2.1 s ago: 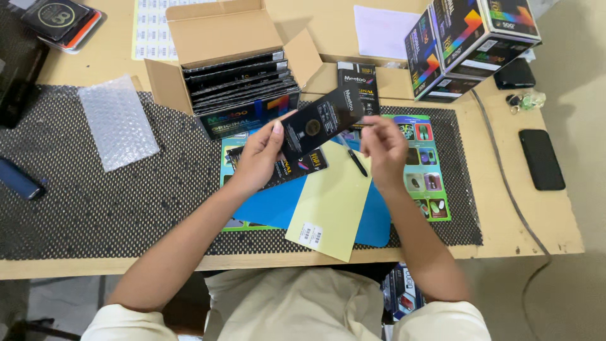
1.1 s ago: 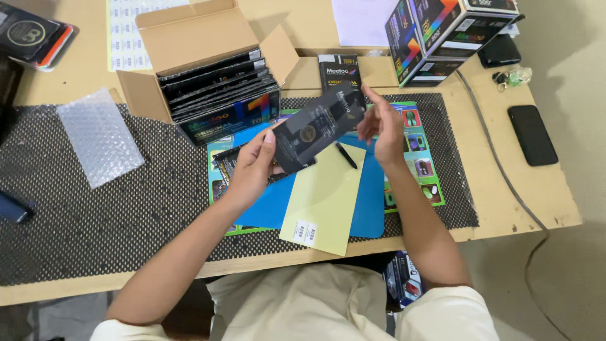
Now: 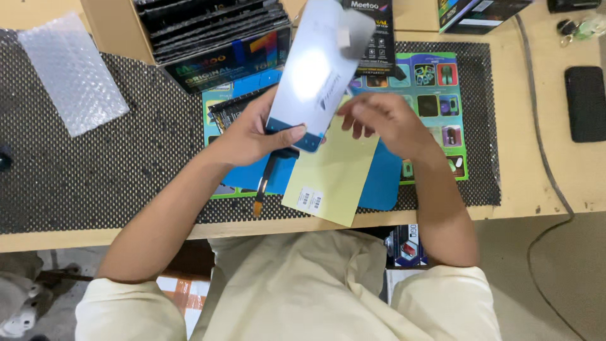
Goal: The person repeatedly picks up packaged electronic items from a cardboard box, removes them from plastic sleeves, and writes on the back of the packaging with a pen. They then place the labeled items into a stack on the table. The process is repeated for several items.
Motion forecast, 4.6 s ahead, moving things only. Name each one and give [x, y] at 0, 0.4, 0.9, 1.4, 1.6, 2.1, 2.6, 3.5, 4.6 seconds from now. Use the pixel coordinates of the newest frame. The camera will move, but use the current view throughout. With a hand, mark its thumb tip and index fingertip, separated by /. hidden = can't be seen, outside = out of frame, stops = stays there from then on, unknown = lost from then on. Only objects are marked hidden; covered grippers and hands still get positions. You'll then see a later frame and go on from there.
phone screen with flex cable: [319, 74] [298, 70] [300, 72] [306, 64] [311, 66] [310, 64] [326, 81] [305, 115] [305, 107]
pen with black cap: [350, 92] [350, 92] [350, 92] [350, 92] [350, 92] [350, 92] [350, 92] [350, 92] [378, 105]
small white label sticker: [304, 198] [304, 198] [303, 201] [309, 201] [320, 178] [329, 154] [339, 96] [297, 115] [305, 105]
yellow sticker backing sheet: [333, 166] [333, 166] [333, 166] [335, 150] [339, 151] [332, 171] stops
left hand: [313, 140]/[321, 92] [298, 117]/[295, 73] [298, 118]/[297, 75] [301, 116]/[303, 86] [304, 119]/[307, 93] [299, 111]/[305, 93] [317, 127]/[322, 114] [317, 109]/[307, 102] [296, 109]/[296, 90]
right hand: [358, 104]/[339, 112] [318, 198]/[305, 192] [310, 202]/[305, 195] [317, 200]/[319, 197] [321, 174]/[317, 169] [327, 156]/[313, 139] [345, 102]/[355, 96] [333, 112]/[330, 97] [345, 102]/[347, 103]

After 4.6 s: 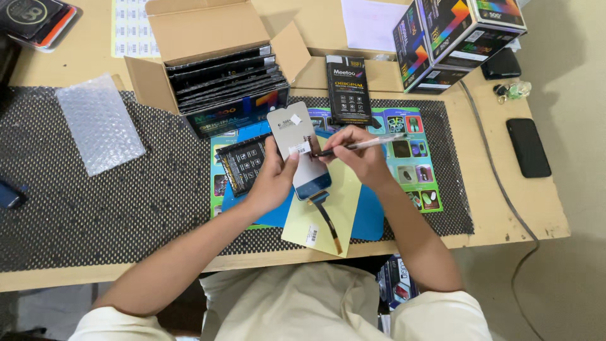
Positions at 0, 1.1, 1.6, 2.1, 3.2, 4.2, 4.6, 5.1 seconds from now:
phone screen with flex cable: [298, 152] [297, 149] [297, 148] [298, 147] [299, 148] [316, 162] [359, 117] [359, 105]
black Meetoo sleeve: [246, 163] [246, 163] [246, 163] [246, 163] [246, 163] [246, 163] [282, 150] [290, 144]
pen with black cap: [358, 145] [352, 167] [351, 167] [350, 168] [377, 165] [369, 154] [365, 149] [365, 149]
small white label sticker: [299, 149] [302, 153] [301, 152] [301, 151] [301, 151] [315, 161] [363, 113] [361, 104]
left hand: [291, 153]/[290, 138] [298, 159]/[294, 137] [301, 160]/[294, 135] [300, 160]/[293, 137] [300, 158]/[294, 137] [297, 154]/[312, 147] [301, 175]/[284, 124] [308, 164]/[287, 107]
right hand: [332, 147]/[333, 148] [316, 141]/[328, 158] [315, 143]/[328, 157] [315, 142]/[329, 157] [338, 138]/[347, 158] [340, 138]/[338, 113] [395, 109]/[403, 94] [395, 108]/[410, 92]

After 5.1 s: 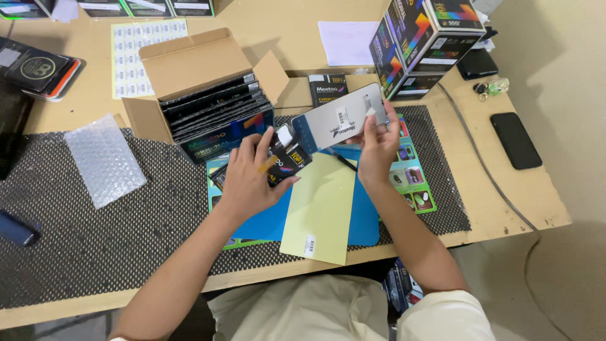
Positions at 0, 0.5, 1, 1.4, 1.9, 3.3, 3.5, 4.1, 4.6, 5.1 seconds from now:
phone screen with flex cable: [341, 118] [303, 149] hidden hidden hidden hidden hidden hidden hidden hidden
black Meetoo sleeve: [275, 161] [270, 161] [274, 150] [232, 94] [223, 104] hidden hidden hidden hidden hidden
black Meetoo sleeve: [329, 91] [329, 91] [329, 91] [329, 91] [329, 91] [247, 153] [275, 150] [277, 163] [258, 169] [253, 167]
phone screen with flex cable: hidden hidden hidden hidden hidden hidden hidden [321, 143] [337, 151] [286, 135]
left hand: [297, 179]/[271, 128] [294, 181]/[270, 129] [257, 148]/[262, 142] [203, 101]/[206, 91] [226, 118]/[212, 107] [286, 166]/[219, 115] [284, 168]/[269, 125] [281, 183]/[293, 142] [296, 176]/[295, 152] [274, 157]/[282, 156]
right hand: [373, 117]/[386, 102] [295, 168]/[296, 149] [317, 150]/[321, 132] [321, 145]/[311, 141] [337, 128]/[333, 126] [275, 206]/[277, 186] [318, 176]/[318, 149] [314, 156]/[320, 158] [370, 117]/[361, 127] [297, 179]/[293, 169]

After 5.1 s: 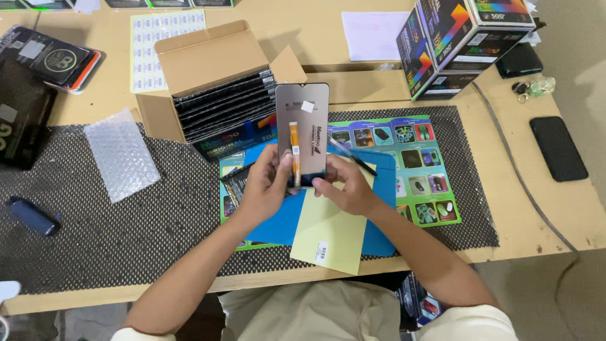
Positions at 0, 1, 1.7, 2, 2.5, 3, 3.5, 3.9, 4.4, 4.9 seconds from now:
phone screen with flex cable: [302, 134] [327, 121] [327, 121] [324, 121] [339, 110] [373, 92] [352, 106] [317, 125] [327, 134] [315, 172]
left hand: [289, 159]/[296, 157] [316, 188]/[323, 188] [312, 187]/[321, 194] [316, 187]/[319, 182] [312, 179]/[322, 186] [319, 191]/[323, 165] [317, 199]/[328, 193] [307, 183]/[313, 175] [320, 191]/[334, 191] [322, 214]/[323, 214]
right hand: [312, 181]/[308, 170] [333, 170]/[329, 162] [332, 172]/[327, 164] [328, 175]/[322, 163] [340, 157]/[335, 150] [367, 128]/[365, 128] [349, 140]/[347, 144] [319, 175]/[316, 159] [334, 178]/[325, 166] [343, 209]/[319, 185]

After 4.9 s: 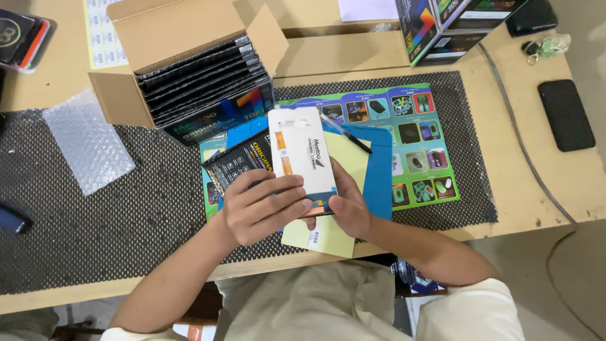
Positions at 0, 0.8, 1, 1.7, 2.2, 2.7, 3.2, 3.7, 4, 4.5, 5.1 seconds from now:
phone screen with flex cable: [302, 159] [316, 127] [301, 125] [302, 110] [296, 107] [282, 76] [279, 99] [273, 113] [269, 87] [301, 150] [303, 153]
left hand: [311, 206]/[312, 207] [296, 164]/[307, 157] [259, 146]/[274, 132] [277, 138]/[275, 121] [281, 143]/[278, 128] [260, 141]/[253, 122] [247, 144]/[246, 123] [246, 160]/[248, 119] [249, 144]/[245, 101] [266, 161]/[280, 146] [258, 138]/[273, 135]
right hand: [334, 201]/[308, 172] [313, 167]/[314, 136] [318, 142]/[325, 114] [359, 99]/[363, 92] [306, 161]/[303, 158] [364, 135]/[367, 134] [353, 126]/[352, 123] [334, 152]/[338, 150] [343, 131]/[343, 129] [356, 116]/[356, 121] [364, 122]/[364, 129]

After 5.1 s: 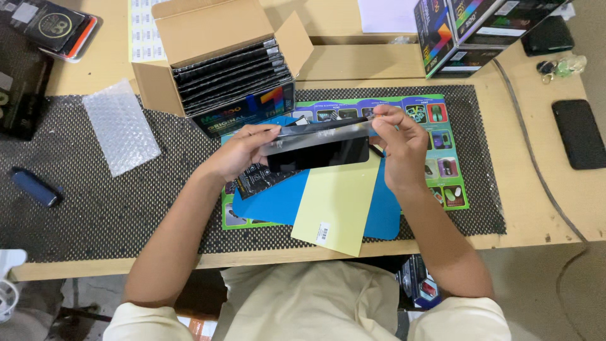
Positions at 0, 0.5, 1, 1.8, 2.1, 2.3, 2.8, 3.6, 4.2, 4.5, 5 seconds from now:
phone screen with flex cable: [317, 149] [324, 128] [316, 109] [326, 122] [331, 125] [330, 129] [347, 150] [310, 116] stops
left hand: [276, 132]/[290, 130] [282, 123]/[297, 127] [273, 117]/[294, 110] [295, 135]/[307, 118] [288, 133]/[305, 120] [282, 129]/[303, 123] [301, 145]/[327, 160] [296, 147]/[301, 122] [298, 146]/[304, 130] stops
right hand: [377, 121]/[377, 128] [377, 118]/[380, 117] [357, 122]/[353, 111] [359, 118]/[349, 106] [400, 102]/[381, 84] [379, 119]/[372, 98] [367, 135]/[379, 132] [326, 228]/[325, 230] [330, 232]/[319, 228] [324, 233]/[320, 227] [329, 238]/[329, 234]

